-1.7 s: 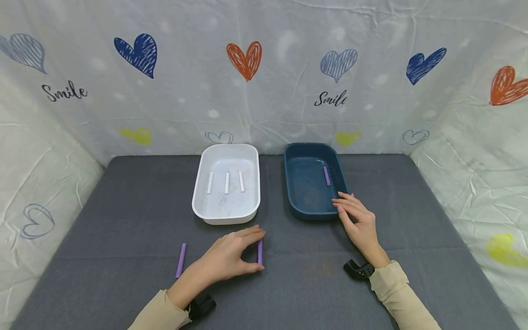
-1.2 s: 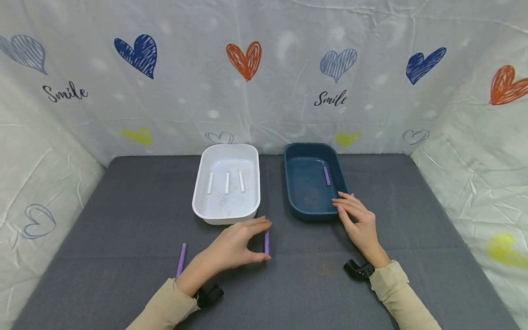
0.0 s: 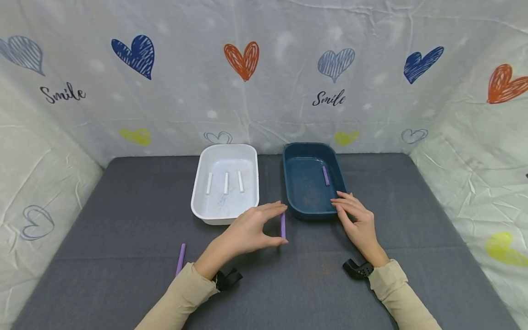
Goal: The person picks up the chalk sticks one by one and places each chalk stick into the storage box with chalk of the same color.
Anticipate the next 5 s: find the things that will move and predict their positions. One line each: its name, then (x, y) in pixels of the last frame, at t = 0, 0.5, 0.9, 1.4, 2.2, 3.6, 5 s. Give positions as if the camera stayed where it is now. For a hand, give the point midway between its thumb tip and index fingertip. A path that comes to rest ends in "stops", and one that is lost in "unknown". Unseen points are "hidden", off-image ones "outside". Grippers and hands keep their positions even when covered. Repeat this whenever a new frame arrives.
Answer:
purple chalk stick: (283, 225) (286, 214) (292, 203) (303, 191) (314, 166) (311, 175) (309, 179)
left hand: (271, 223) (274, 212) (280, 202) (290, 190) (300, 165) (299, 175) (296, 180)

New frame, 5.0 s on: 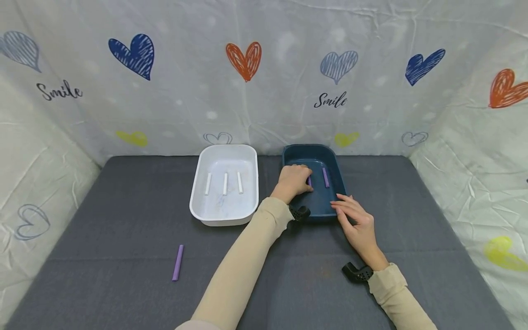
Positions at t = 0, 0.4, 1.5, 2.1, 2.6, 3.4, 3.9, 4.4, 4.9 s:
purple chalk stick: (178, 262) (178, 262) (178, 262) (178, 262) (178, 262) (178, 262) (172, 271) (172, 272) (178, 267)
left hand: (295, 181) (299, 178) (269, 161) (222, 179) (168, 211) (169, 261) (172, 260) (170, 259) (174, 253)

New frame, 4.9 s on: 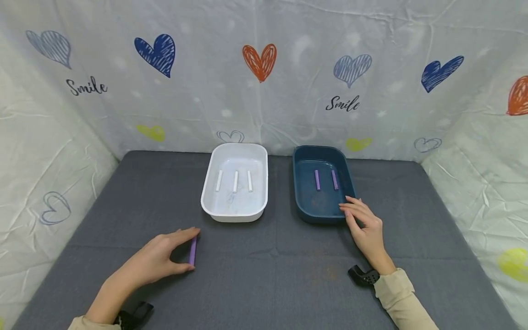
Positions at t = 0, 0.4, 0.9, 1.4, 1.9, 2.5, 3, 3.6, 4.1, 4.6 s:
purple chalk stick: (193, 251) (201, 249) (221, 242) (240, 243) (256, 235) (275, 209) (289, 192) (305, 175) (311, 167) (310, 175)
left hand: (184, 246) (193, 243) (210, 237) (228, 238) (244, 231) (261, 207) (276, 191) (291, 174) (297, 166) (297, 173)

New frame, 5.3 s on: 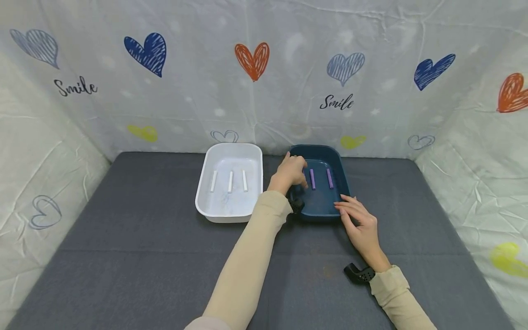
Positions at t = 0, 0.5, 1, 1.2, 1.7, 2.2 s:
left hand: (290, 177) (288, 184) (286, 186) (286, 187) (291, 180) (289, 164)

